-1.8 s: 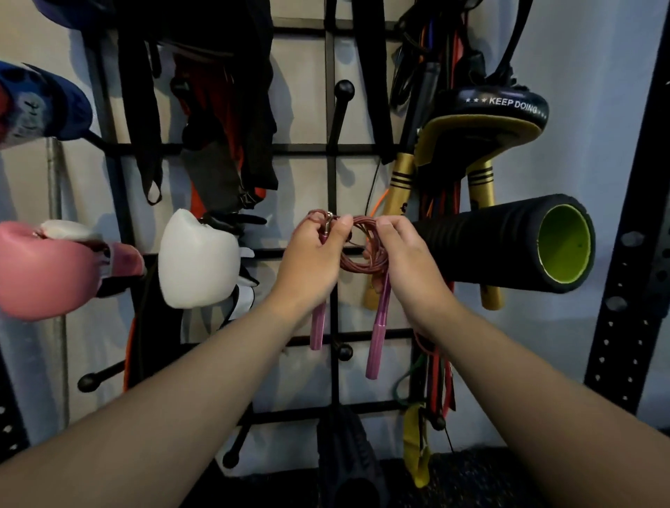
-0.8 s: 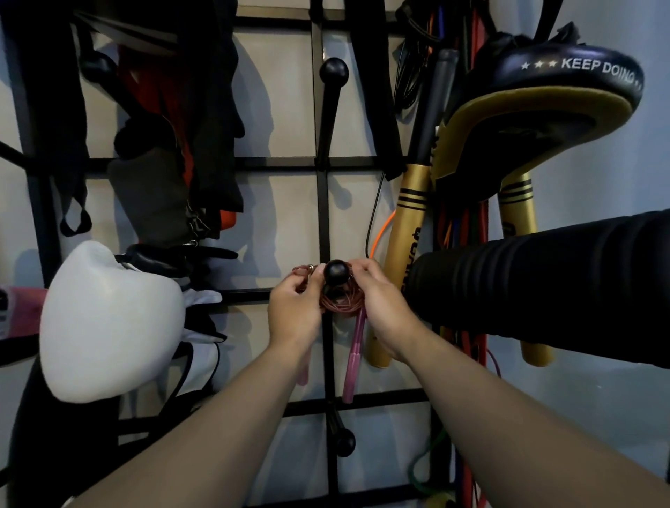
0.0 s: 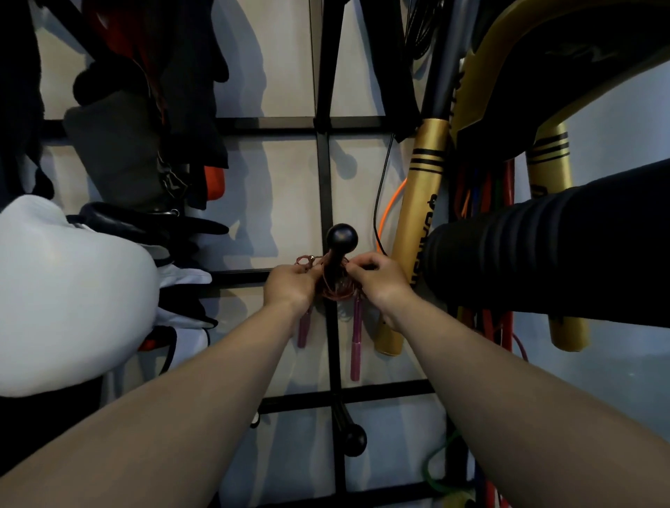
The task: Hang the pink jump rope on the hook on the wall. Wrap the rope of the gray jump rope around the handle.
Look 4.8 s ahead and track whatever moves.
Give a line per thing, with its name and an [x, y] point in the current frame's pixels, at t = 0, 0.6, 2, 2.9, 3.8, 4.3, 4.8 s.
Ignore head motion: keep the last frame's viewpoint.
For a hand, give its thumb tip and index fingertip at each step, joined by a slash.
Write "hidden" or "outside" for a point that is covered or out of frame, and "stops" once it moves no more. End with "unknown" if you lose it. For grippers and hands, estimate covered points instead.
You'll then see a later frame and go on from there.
left hand: [330, 262]/[328, 275] [300, 241]/[310, 244] unknown
right hand: [348, 263]/[346, 265] [376, 230]/[371, 240] unknown

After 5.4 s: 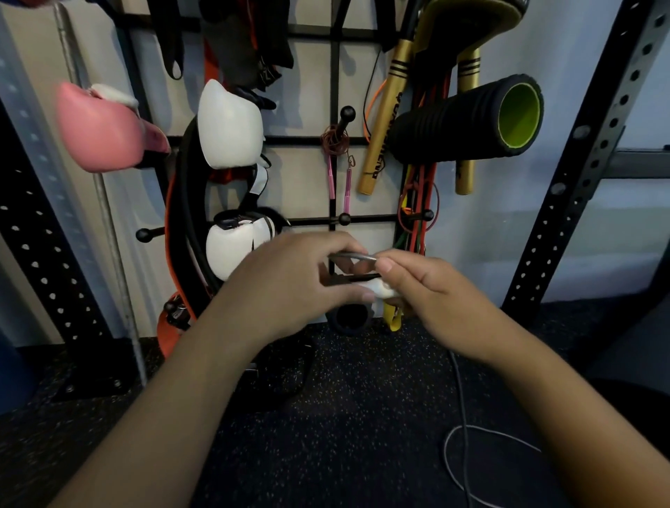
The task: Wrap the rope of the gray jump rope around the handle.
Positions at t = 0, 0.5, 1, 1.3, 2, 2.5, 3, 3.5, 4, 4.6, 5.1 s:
gray jump rope with white handle: [366, 274] [353, 309] [318, 244] [323, 247] [375, 299] [317, 239] [342, 230] [363, 334] [348, 347] [341, 247] [365, 274]
left hand: [378, 296]/[363, 260] [378, 282]/[379, 286] [285, 207]/[304, 217] [309, 202]/[291, 172] [376, 276]/[387, 308] [251, 185]/[286, 213] [313, 197]/[315, 202] [404, 339]/[400, 273] [404, 313]/[381, 292] [304, 193]/[331, 210] [340, 205]/[324, 189]
right hand: [380, 262]/[360, 281] [394, 242]/[386, 255] [349, 283]/[339, 310] [365, 273]/[372, 305] [396, 257]/[396, 286] [411, 243]/[378, 265] [392, 238]/[380, 264] [367, 291]/[377, 297] [388, 256]/[389, 265] [401, 237]/[347, 273] [406, 241]/[414, 289]

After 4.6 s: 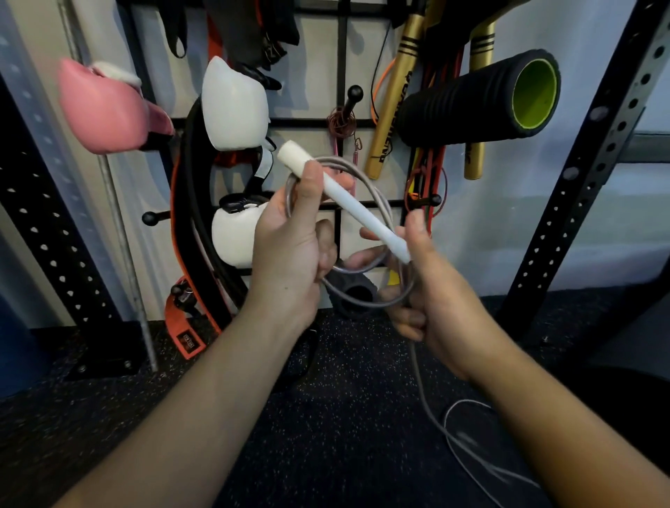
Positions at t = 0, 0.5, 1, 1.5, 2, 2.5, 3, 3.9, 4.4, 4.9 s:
gray jump rope with white handle: [351, 220] [371, 245] [372, 304] [352, 201] [370, 210] [389, 275] [366, 313] [352, 224] [376, 264] [370, 327]
left hand: [311, 170]/[338, 188] [348, 183]/[331, 167] [403, 270]/[382, 297] [296, 159]/[325, 200] [362, 219]/[373, 224] [413, 335]/[417, 243] [402, 322]/[390, 286] [329, 190]/[335, 209] [361, 222]/[340, 171] [414, 316]/[376, 321]
right hand: [411, 215]/[354, 253] [416, 219]/[422, 270] [401, 219]/[397, 288] [414, 237]/[393, 262] [407, 229]/[398, 253] [382, 287]/[397, 297] [375, 280]/[393, 266] [405, 236]/[370, 270] [411, 238]/[414, 284] [381, 272]/[391, 308]

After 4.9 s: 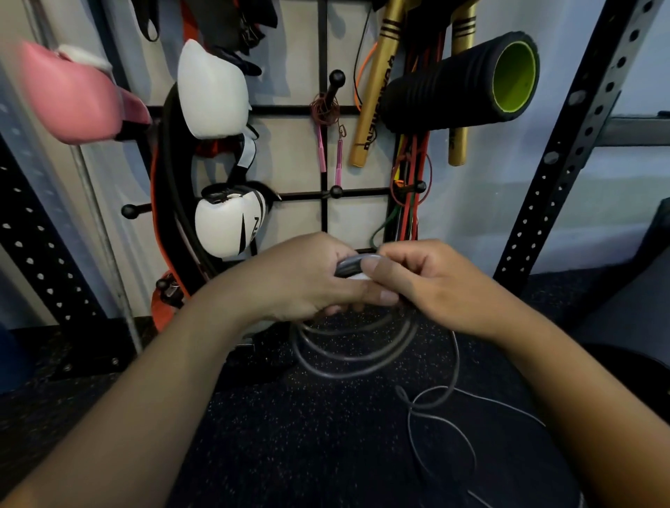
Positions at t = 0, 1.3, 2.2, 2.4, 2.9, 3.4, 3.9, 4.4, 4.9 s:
gray jump rope with white handle: [354, 309] [339, 198] [349, 325] [342, 319] [347, 224] [354, 230] [356, 324] [360, 309] [337, 216]
left hand: [397, 296]/[360, 303] [291, 177]/[320, 211] [400, 324]/[391, 273] [387, 303]/[368, 280] [310, 160]/[322, 178] [327, 187]/[334, 198] [382, 324]/[390, 263] [390, 261]/[369, 280] [277, 185]/[312, 222]
right hand: [364, 254]/[375, 291] [372, 226]/[358, 234] [363, 283]/[380, 285] [368, 249]/[383, 260] [422, 206]/[380, 259] [407, 205]/[384, 260] [358, 270]/[386, 318] [403, 221]/[386, 277] [405, 231]/[358, 253]

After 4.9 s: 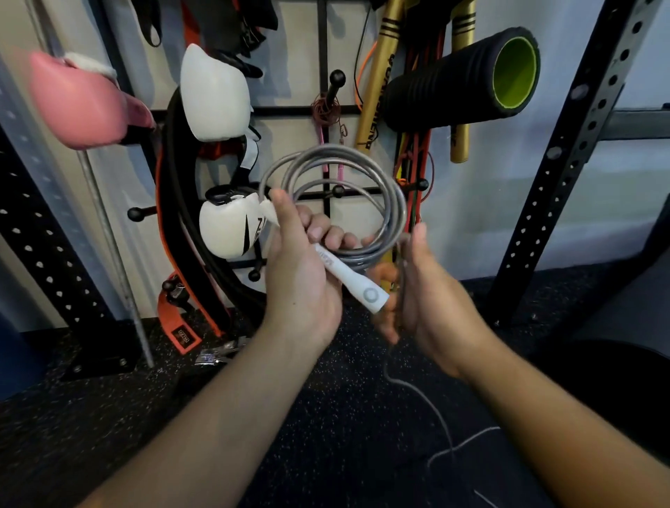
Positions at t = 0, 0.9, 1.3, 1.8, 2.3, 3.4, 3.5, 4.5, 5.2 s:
gray jump rope with white handle: [337, 215] [353, 309] [353, 327] [366, 247] [372, 249] [359, 209] [356, 208] [399, 295] [368, 285]
left hand: [278, 186]/[313, 221] [403, 320]/[408, 197] [406, 316]/[393, 291] [338, 189]/[345, 208] [346, 190]/[337, 199] [320, 168]/[318, 215] [311, 180]/[328, 223] [415, 350]/[439, 229] [384, 258]/[381, 234]
right hand: [404, 228]/[359, 251] [373, 285]/[394, 296] [370, 278]/[390, 259] [408, 221]/[374, 255] [396, 232]/[384, 244] [421, 229]/[402, 275] [417, 223]/[369, 268] [383, 315]/[393, 309] [437, 194]/[416, 239]

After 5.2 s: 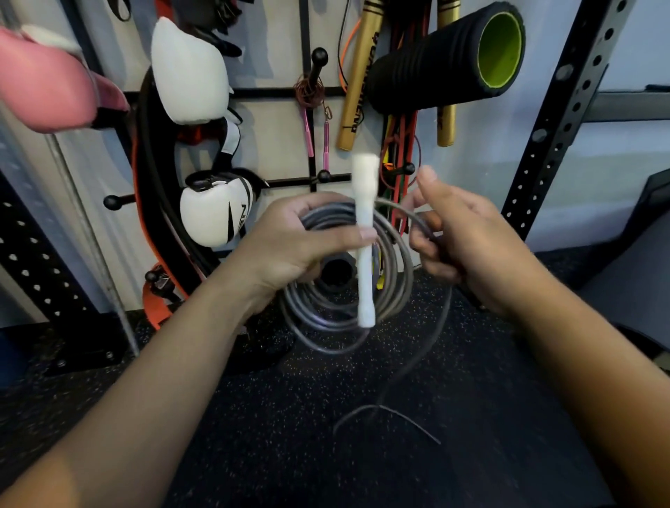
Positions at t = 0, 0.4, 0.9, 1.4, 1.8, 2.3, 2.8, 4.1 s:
gray jump rope with white handle: [351, 267] [353, 225] [361, 272] [356, 304] [334, 181] [343, 197] [343, 228] [359, 235]
left hand: [366, 238]/[363, 215] [337, 174]/[331, 182] [368, 239]/[345, 142] [392, 292]/[361, 289] [293, 144]/[293, 189] [324, 199]/[348, 229] [335, 248]/[333, 185] [329, 185]/[322, 199]
right hand: [418, 171]/[399, 219] [373, 204]/[363, 228] [366, 241]/[374, 265] [359, 216]/[364, 247] [401, 211]/[384, 232] [365, 230]/[352, 245] [377, 250]/[394, 272] [385, 206]/[368, 235]

